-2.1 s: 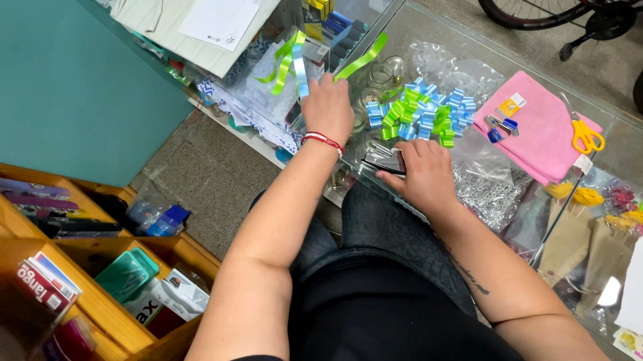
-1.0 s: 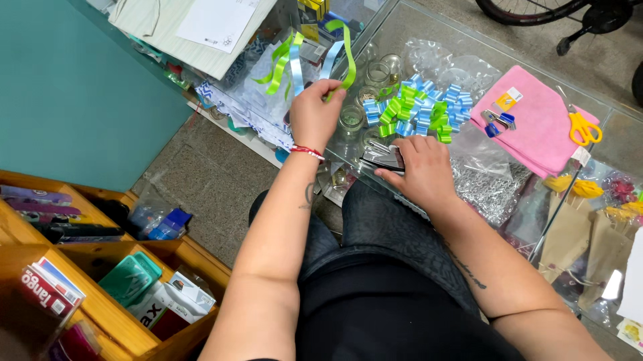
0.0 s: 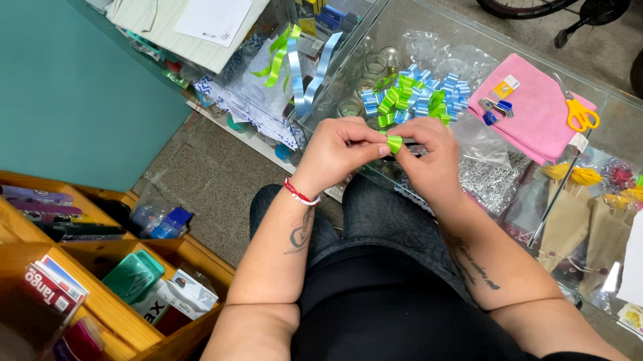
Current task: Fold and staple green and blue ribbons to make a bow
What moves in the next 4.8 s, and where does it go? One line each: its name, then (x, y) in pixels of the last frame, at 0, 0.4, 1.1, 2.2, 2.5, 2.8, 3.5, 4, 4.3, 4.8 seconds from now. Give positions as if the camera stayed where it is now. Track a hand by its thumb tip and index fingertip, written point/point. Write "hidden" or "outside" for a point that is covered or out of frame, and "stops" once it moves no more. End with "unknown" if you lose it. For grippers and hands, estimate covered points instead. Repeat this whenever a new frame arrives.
green ribbon strip: (394, 143) (382, 170) (390, 166) (371, 171) (370, 167) (388, 142) (386, 149) (385, 144) (386, 165) (384, 147)
left hand: (386, 152)/(390, 142) (381, 138)/(389, 131) (383, 145)/(393, 143) (375, 144)/(375, 143) (371, 144)/(373, 143) (377, 139)/(381, 138) (374, 145)/(376, 146) (370, 143)/(373, 143) (383, 155)/(386, 155) (372, 144)/(374, 143)
right hand: (384, 142)/(387, 136) (392, 138)/(383, 139) (397, 140)/(389, 144) (392, 146)/(387, 152) (386, 143)/(383, 150) (401, 132)/(367, 160) (390, 148)/(383, 160) (398, 143)/(405, 129) (387, 149)/(385, 145) (390, 147)/(388, 143)

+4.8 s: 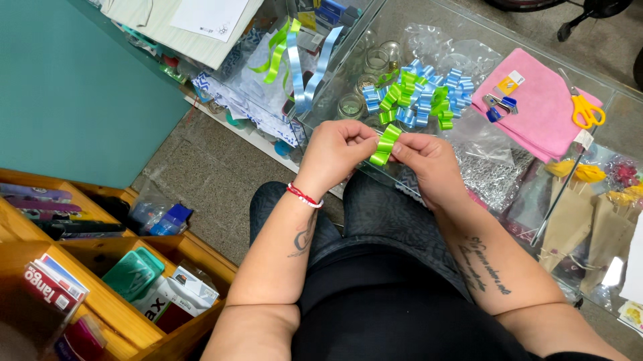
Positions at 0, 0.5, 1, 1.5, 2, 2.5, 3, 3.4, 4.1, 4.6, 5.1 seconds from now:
green ribbon strip: (386, 145) (387, 147) (389, 150) (394, 148) (371, 134) (360, 127) (364, 137) (366, 145) (366, 92) (372, 86) (372, 86)
black and chrome stapler: hidden hidden hidden hidden (391, 146) (388, 144) (384, 158) (379, 159) (377, 141) stops
left hand: (374, 142)/(376, 141) (377, 148)/(380, 143) (385, 149)/(385, 139) (388, 149)/(388, 139) (363, 133)/(367, 124) (358, 129)/(359, 121) (361, 137)/(363, 127) (361, 143)/(366, 132) (359, 97)/(361, 92) (326, 93)/(329, 79) (314, 96)/(315, 83)
right hand: (392, 145)/(390, 141) (391, 152)/(398, 120) (393, 152)/(398, 126) (396, 149)/(402, 128) (390, 160)/(405, 126) (386, 161)/(404, 133) (391, 166)/(389, 146) (389, 170)/(394, 152) (379, 160)/(392, 134) stops

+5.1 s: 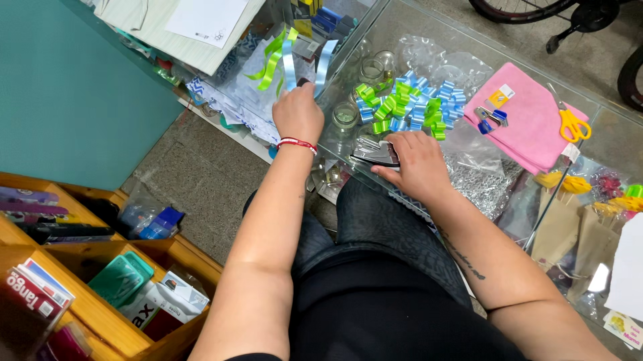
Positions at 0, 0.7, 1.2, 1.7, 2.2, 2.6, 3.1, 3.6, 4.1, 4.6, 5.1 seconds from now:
light blue ribbon strip: (323, 66) (333, 89) (376, 113) (418, 134) (414, 118) (360, 178) (362, 171) (375, 164) (390, 150) (389, 159) (391, 159)
left hand: (310, 103)/(311, 90) (356, 118)/(358, 98) (370, 140)/(371, 135) (386, 161)/(385, 161) (375, 151)/(375, 156) (369, 141)/(375, 142) (372, 139)/(374, 135) (382, 139)/(382, 132) (382, 133)/(391, 154) (383, 161)/(383, 166) (383, 160)/(382, 160)
right hand: (374, 168)/(387, 140) (374, 168)/(387, 138) (394, 151)/(381, 149) (395, 136)/(394, 155) (378, 149)/(376, 144) (379, 152)/(374, 146) (389, 149)/(384, 130) (385, 140)/(389, 138) (389, 146)/(395, 147) (393, 148)/(392, 145) (393, 156)/(392, 151)

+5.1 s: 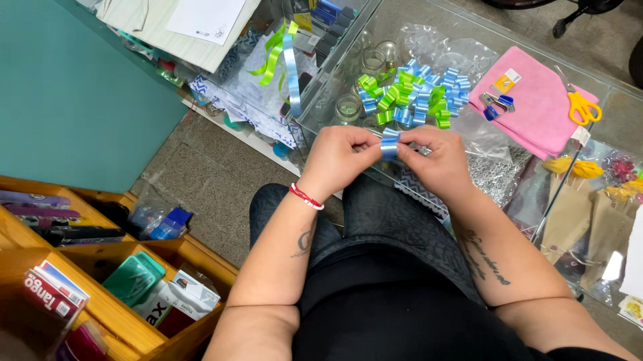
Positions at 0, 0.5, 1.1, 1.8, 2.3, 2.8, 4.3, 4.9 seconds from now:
light blue ribbon strip: (390, 144) (387, 144) (394, 147) (381, 133) (403, 152) (396, 145) (389, 148) (392, 148)
left hand: (385, 150)/(383, 150) (377, 144)/(379, 142) (389, 148)/(391, 140) (377, 130)/(376, 127) (394, 153)/(399, 144) (391, 149)/(394, 141) (382, 146)/(384, 143) (389, 147)/(388, 136)
right hand: (395, 146)/(393, 141) (391, 144)/(387, 146) (400, 145)/(394, 153) (388, 153)/(383, 142) (396, 145)/(389, 156) (388, 152)/(385, 149) (400, 143)/(391, 145) (394, 147)/(391, 145)

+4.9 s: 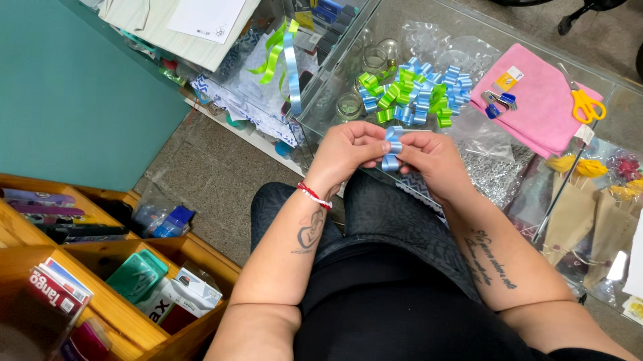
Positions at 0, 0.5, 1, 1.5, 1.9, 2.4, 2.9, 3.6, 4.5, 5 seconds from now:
light blue ribbon strip: (392, 147) (390, 146) (384, 142) (381, 139) (373, 135) (373, 133) (374, 142) (371, 161) (362, 128) (380, 95)
black and chrome stapler: hidden hidden hidden (394, 143) (393, 135) (411, 131) (406, 150) (399, 169) (399, 137) (389, 145)
left hand: (389, 147)/(388, 136) (388, 145)/(385, 138) (381, 139)/(378, 133) (378, 138)/(377, 131) (370, 133)/(368, 126) (371, 132)/(368, 124) (372, 139)/(371, 132) (368, 159)/(368, 151) (358, 129)/(358, 122) (373, 95)/(373, 90)
right hand: (394, 147)/(391, 145) (394, 144)/(392, 141) (380, 166)/(388, 143) (388, 159)/(400, 126) (389, 142)/(399, 130) (392, 147)/(393, 136) (387, 172)/(386, 158) (387, 180)/(392, 168) (394, 151)/(401, 132) (379, 166)/(395, 137)

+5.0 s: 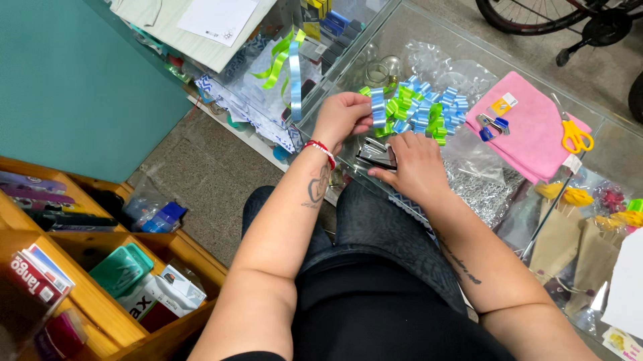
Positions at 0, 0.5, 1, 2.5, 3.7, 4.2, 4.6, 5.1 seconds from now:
light blue ribbon strip: (379, 108) (388, 85) stops
light blue ribbon strip: (295, 78) (295, 78) (309, 77) (346, 102) (393, 138) (382, 171) (384, 169) (392, 166)
left hand: (373, 108)/(373, 103) (313, 106)/(310, 92) (309, 121)/(312, 111) (364, 133)/(371, 126) (386, 145)/(386, 131) (390, 142)/(392, 132) (389, 147)/(396, 138) (392, 149)/(400, 142)
right hand: (373, 177)/(391, 150) (371, 172)/(390, 147) (369, 171)/(388, 145) (378, 151)/(380, 131) (382, 142)/(385, 142) (391, 144)/(385, 144) (396, 145)/(390, 143) (407, 144)/(398, 147)

